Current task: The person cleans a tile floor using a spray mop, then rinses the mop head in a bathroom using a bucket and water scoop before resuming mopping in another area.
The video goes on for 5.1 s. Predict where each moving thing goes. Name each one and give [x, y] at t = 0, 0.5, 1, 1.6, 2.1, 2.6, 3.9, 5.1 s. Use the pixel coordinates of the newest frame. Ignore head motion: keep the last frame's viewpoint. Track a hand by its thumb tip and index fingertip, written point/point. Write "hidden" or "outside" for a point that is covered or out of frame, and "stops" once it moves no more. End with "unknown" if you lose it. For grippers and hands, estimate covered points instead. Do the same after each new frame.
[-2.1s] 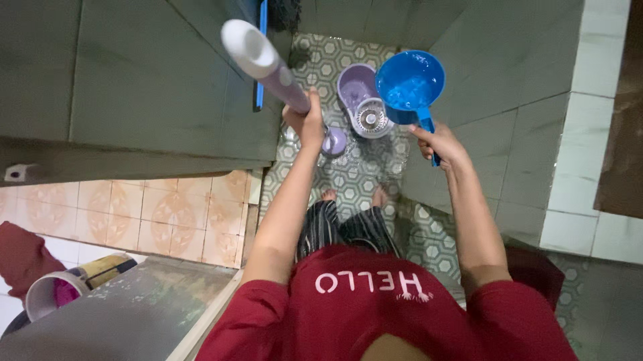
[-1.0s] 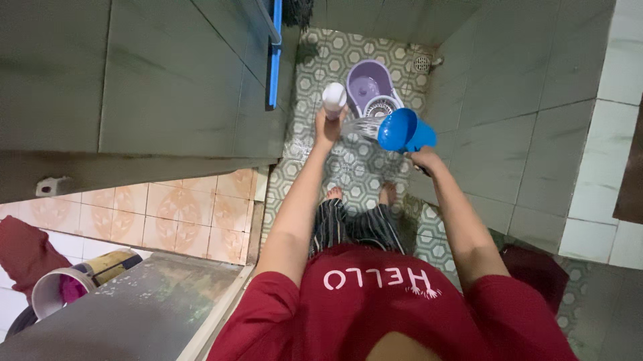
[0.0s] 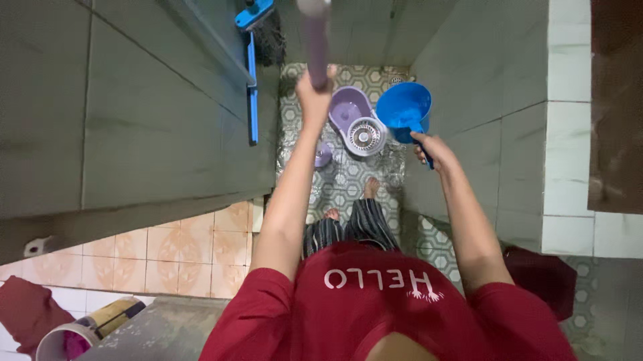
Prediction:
purple spin mop: [318, 78] outside [368, 18] [415, 33] [455, 46] [441, 21] [412, 42] [393, 21]
blue plastic water scoop: [405, 113] [433, 69] [449, 26] outside outside outside stops
left hand: [335, 70]/[327, 71] outside [382, 5]/[374, 15] [432, 31]/[423, 24] [460, 51]/[452, 45] [437, 44]/[435, 35] [451, 14]/[445, 17] outside
right hand: [412, 133]/[417, 143] [430, 103]/[438, 102] [449, 76]/[459, 74] [521, 21]/[507, 28] [576, 21]/[561, 22] outside [391, 53]/[390, 37] [381, 36]/[388, 27]

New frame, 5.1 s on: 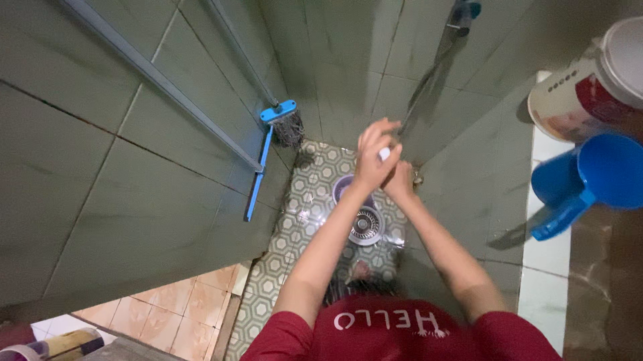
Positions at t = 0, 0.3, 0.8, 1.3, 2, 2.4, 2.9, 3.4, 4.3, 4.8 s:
purple spin mop: [381, 160] [377, 168] [369, 180] [371, 181] [383, 170] [385, 174] [385, 191] [383, 154] [384, 173] [388, 185]
left hand: [401, 147]/[394, 146] [394, 159]/[385, 163] [382, 175]/[378, 166] [375, 188]/[368, 173] [322, 170]/[319, 171] [322, 166]/[320, 167] [324, 171]/[322, 171] [320, 173]/[318, 173] [320, 179]/[317, 179] [320, 185]/[318, 185]
right hand: [373, 164]/[381, 157] [371, 169]/[373, 161] [362, 184]/[362, 175] [363, 185]/[367, 175] [377, 165]/[381, 164] [376, 173]/[377, 174] [374, 192]/[375, 187] [376, 150]/[385, 143] [375, 170]/[380, 170] [381, 182]/[385, 180]

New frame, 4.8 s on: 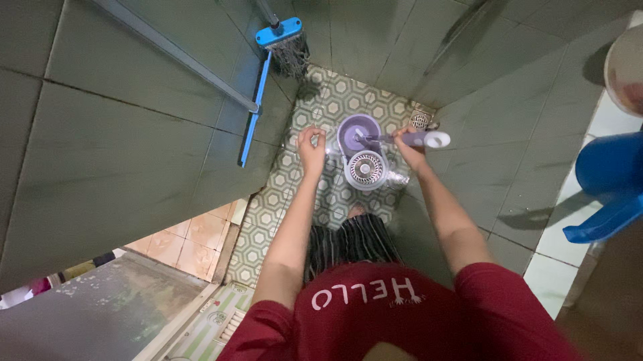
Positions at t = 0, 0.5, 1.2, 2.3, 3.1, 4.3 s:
purple spin mop: [400, 138] [393, 143] [435, 104] [463, 183] [432, 179] [426, 174]
left hand: [322, 134]/[320, 134] [323, 136]/[321, 136] [332, 137]/[330, 136] [332, 149]/[330, 147] [339, 152]/[336, 150] [337, 147]/[334, 144]
right hand: [393, 134]/[398, 133] [378, 146]/[381, 137] [467, 69]/[478, 72] [534, 147]/[540, 146] [450, 163]/[460, 160] [426, 170]/[441, 171]

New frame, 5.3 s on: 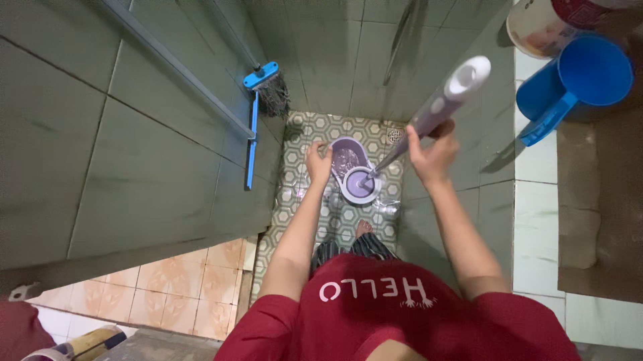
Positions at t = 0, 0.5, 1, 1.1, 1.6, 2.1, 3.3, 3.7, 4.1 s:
purple spin mop: [407, 140] [380, 180] [400, 148] [398, 154] [387, 160] [391, 157] [381, 181] [399, 137] [383, 179]
left hand: [330, 148]/[324, 144] [331, 151]/[327, 149] [333, 151]/[330, 150] [334, 151]/[331, 151] [330, 152]/[327, 151] [329, 152]/[326, 151] [332, 161]/[330, 159] stops
right hand: [409, 130]/[426, 118] [374, 180]/[379, 170] [404, 143]/[422, 134] [394, 155]/[405, 147] [381, 161]/[386, 153] [384, 156]/[389, 152] [374, 184]/[376, 174] [395, 138]/[404, 131] [374, 184]/[374, 175]

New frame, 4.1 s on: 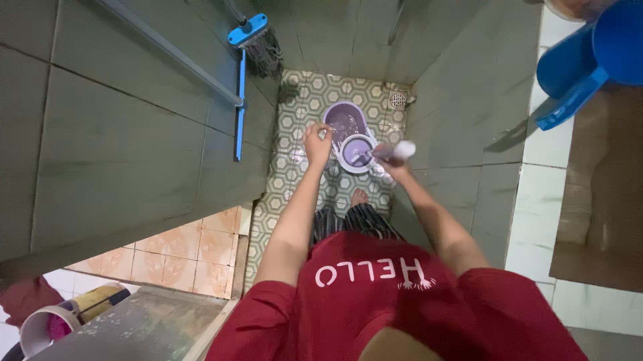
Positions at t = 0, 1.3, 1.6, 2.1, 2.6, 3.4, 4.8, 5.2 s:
purple spin mop: [382, 153] [418, 99] [421, 95] [423, 94] [423, 94] [408, 102] [332, 89] [235, 184]
left hand: [330, 131]/[327, 128] [341, 130]/[337, 128] [342, 130]/[338, 129] [351, 128]/[348, 126] [366, 132]/[363, 129] [393, 130]/[389, 118] [305, 150]/[302, 142] [258, 210]/[241, 207]
right hand: [371, 158]/[372, 148] [416, 84]/[432, 84] [420, 81]/[433, 82] [418, 83]/[428, 80] [416, 85]/[426, 82] [418, 97]/[425, 85] [315, 127]/[317, 118] [221, 228]/[218, 217]

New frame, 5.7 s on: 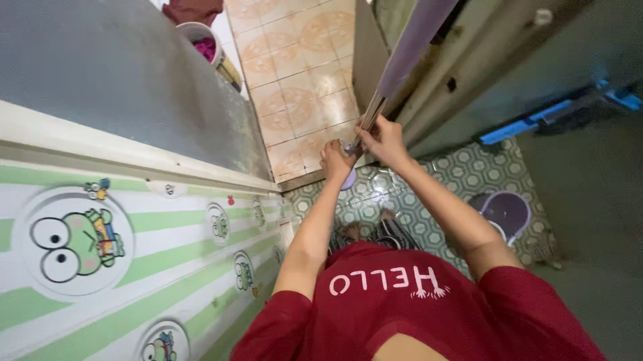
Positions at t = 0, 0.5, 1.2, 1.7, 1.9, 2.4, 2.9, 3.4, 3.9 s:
purple spin mop: [372, 113] [322, 31] outside outside outside outside outside outside outside
left hand: [359, 151]/[339, 141] [326, 81]/[304, 78] [284, 1]/outside outside outside outside outside outside outside
right hand: [357, 129]/[360, 122] [307, 40]/[312, 37] outside outside outside outside outside outside outside

